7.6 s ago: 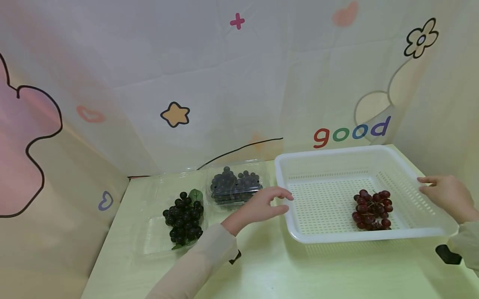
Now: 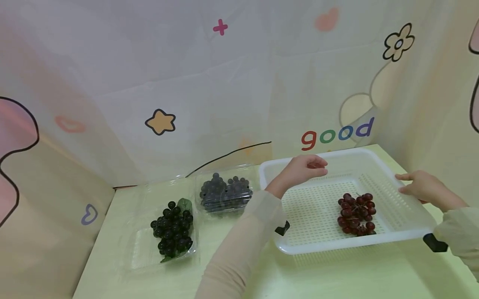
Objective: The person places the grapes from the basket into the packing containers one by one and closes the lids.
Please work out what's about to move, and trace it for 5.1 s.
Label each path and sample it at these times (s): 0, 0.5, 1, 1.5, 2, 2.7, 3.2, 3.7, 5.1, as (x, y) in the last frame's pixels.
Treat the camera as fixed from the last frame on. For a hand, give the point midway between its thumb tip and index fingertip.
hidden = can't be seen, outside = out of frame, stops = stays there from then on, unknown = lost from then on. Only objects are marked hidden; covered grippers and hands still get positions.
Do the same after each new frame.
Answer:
left hand: (324, 168) (330, 172) (331, 179) (334, 186) (339, 194) (343, 200) (345, 198) (348, 200) (349, 206)

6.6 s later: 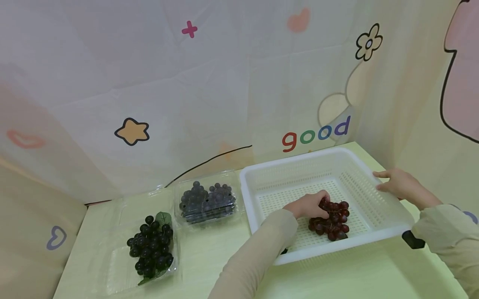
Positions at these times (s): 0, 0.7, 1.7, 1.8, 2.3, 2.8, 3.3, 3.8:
bunch of red grapes: (330, 218) (328, 219) (331, 215) (332, 213) (331, 204) (330, 200) (327, 195) (322, 189)
left hand: (325, 206) (324, 205) (332, 200) (332, 199) (330, 190) (328, 185) (325, 180) (321, 173)

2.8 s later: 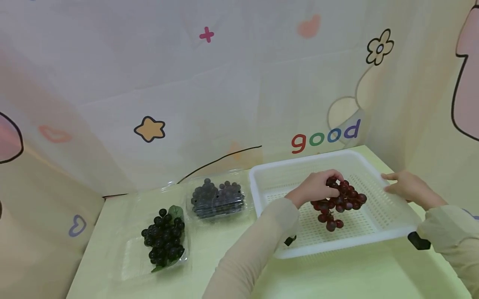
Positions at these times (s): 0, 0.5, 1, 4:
bunch of red grapes: (338, 200) (335, 195) (330, 188) (243, 193)
left hand: (336, 186) (333, 180) (329, 173) (241, 174)

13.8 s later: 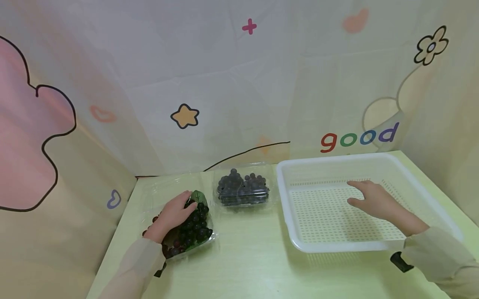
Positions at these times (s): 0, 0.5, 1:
right hand: (343, 189) (331, 192) (321, 196)

